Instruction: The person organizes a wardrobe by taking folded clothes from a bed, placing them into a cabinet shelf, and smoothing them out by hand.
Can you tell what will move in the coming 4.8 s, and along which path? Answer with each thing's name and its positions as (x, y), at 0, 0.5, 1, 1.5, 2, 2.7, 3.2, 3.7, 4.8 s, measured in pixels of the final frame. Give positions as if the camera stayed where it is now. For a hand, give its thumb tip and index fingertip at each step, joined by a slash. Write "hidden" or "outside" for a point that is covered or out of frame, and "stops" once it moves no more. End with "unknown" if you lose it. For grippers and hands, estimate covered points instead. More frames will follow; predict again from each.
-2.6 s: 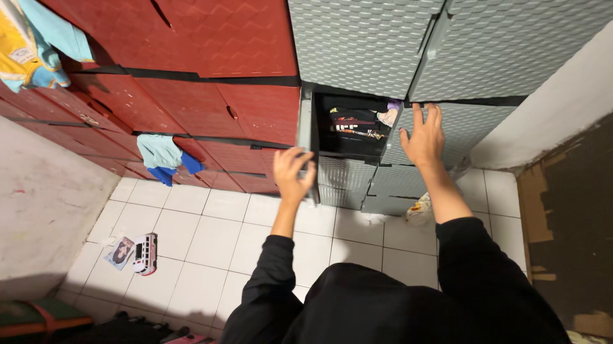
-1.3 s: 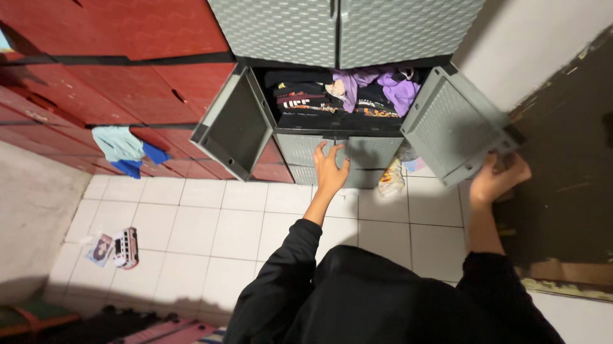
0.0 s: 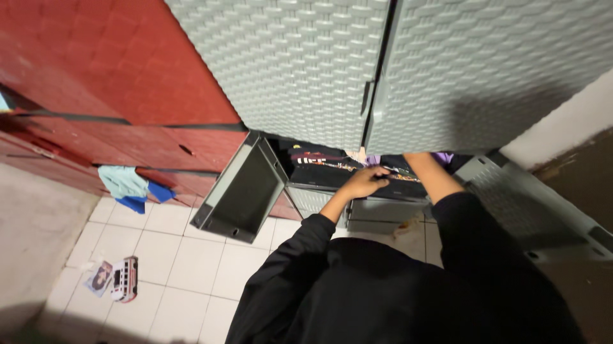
blue, tan and purple clothes bundle: (388, 159) (393, 162) (380, 168) (380, 170) (381, 171) (375, 184) (383, 200) (351, 237) outside
left hand: (387, 184)/(388, 173) (376, 155)/(383, 154) (369, 164)/(371, 161) (322, 171)/(328, 162) (344, 166)/(343, 159) (333, 186)/(330, 178) (349, 223)/(343, 203) (319, 284)/(305, 257) outside
right hand: (388, 133)/(393, 114) (398, 159)/(404, 145) (393, 191)/(403, 178) (430, 164)/(449, 168) (433, 182)/(439, 175) (424, 208)/(413, 203) (409, 236)/(400, 222) (378, 240)/(366, 231) outside

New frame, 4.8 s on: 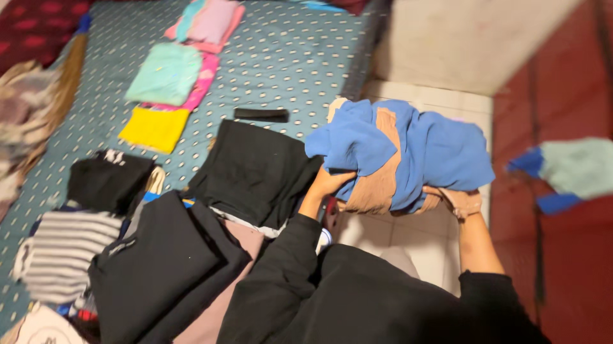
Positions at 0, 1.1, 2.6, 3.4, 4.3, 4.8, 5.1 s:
blue, tan and purple clothes bundle: (395, 158) (311, 68) (293, 46) stops
left hand: (355, 173)/(348, 155) (333, 113)/(312, 90) (429, 217)/(435, 197) outside outside outside outside
right hand: (427, 178)/(420, 175) (337, 92)/(332, 71) (436, 198)/(443, 191) outside outside outside outside

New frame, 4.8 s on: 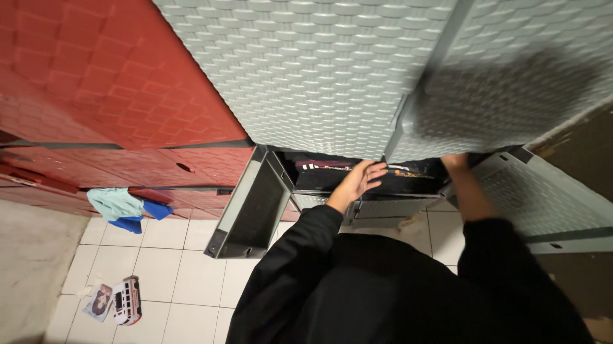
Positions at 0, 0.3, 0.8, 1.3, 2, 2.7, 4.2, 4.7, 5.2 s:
gray and mint striped clothes bundle: (398, 165) (399, 168) (400, 220) (399, 282) outside outside hidden hidden hidden
dark garment with orange print: hidden hidden (413, 165) (403, 222) (269, 341) outside outside outside outside
left hand: (370, 159)/(381, 161) (368, 158)/(386, 155) (387, 215)/(391, 213) (374, 269)/(372, 270) outside outside outside unknown
right hand: (444, 131)/(449, 117) (447, 177)/(443, 160) (442, 237)/(428, 215) (424, 221)/(411, 195) (286, 303)/(259, 313) outside outside outside outside

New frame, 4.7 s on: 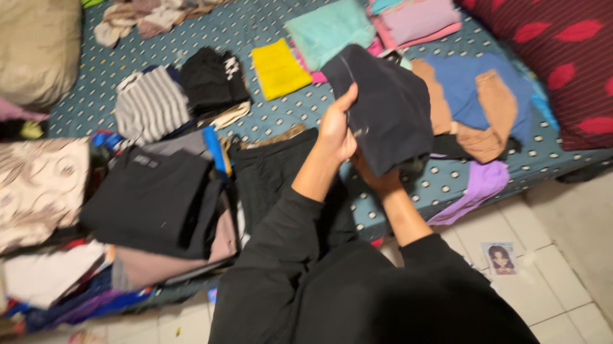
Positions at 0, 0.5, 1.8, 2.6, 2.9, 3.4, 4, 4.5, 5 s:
dark garment with orange print: (383, 110) (348, 111) (347, 148) (286, 155) (317, 181) (341, 153) (301, 156) (225, 166) (236, 180)
left hand: (356, 87)/(379, 89) (286, 122)/(299, 115) (303, 146)/(277, 131) (267, 169)/(279, 161) (299, 231)/(312, 221) (306, 147)/(305, 145) (272, 153)/(256, 141) (239, 179)/(219, 165) (214, 249)/(200, 239)
right hand: (363, 147)/(355, 143) (406, 103)/(386, 94) (374, 124)/(370, 116) (400, 168)/(367, 161) (401, 223)/(370, 207) (367, 132)/(365, 130) (329, 134)/(336, 121) (239, 174)/(223, 160) (225, 239)/(202, 229)

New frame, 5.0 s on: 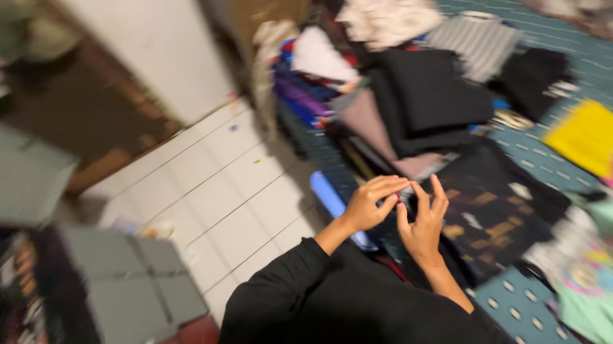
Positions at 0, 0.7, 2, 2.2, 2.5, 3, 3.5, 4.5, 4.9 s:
plain black garment: hidden hidden outside outside outside outside outside (189, 246) (255, 188)
left hand: (394, 196)/(405, 183) (147, 272)/(145, 258) outside outside outside outside outside (214, 215)/(223, 231) (263, 140)/(278, 152)
right hand: (403, 204)/(415, 182) (180, 261)/(169, 244) outside outside outside outside outside (160, 268)/(178, 283) (243, 229)/(263, 236)

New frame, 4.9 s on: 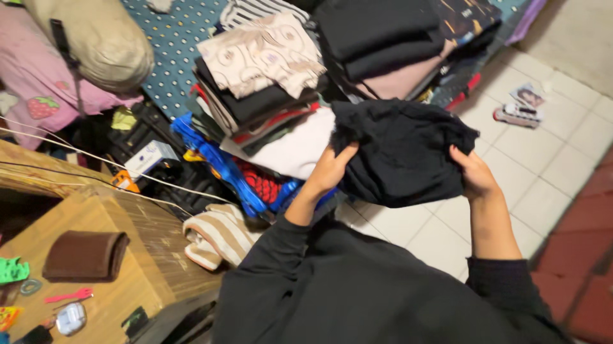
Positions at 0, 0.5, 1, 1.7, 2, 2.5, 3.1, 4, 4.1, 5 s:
plain black garment: (402, 151) (411, 42) (382, 33) (365, 34) (374, 40) outside (397, 14) (379, 17) (378, 19) (403, 23)
left hand: (354, 144)/(357, 131) (346, 42)/(349, 34) (339, 31)/outside outside (326, 19)/outside (386, 28)/(375, 6) (369, 52)/(382, 22) (403, 91)/(411, 61) (400, 93)/(403, 57) (399, 99)/(386, 78)
right hand: (452, 149)/(443, 136) (469, 29)/(457, 16) (433, 1)/(431, 14) outside outside (433, 22)/(419, 2) (439, 35)/(418, 19) (409, 31)/(394, 9) (410, 25)/(394, 5) (440, 49)/(432, 23)

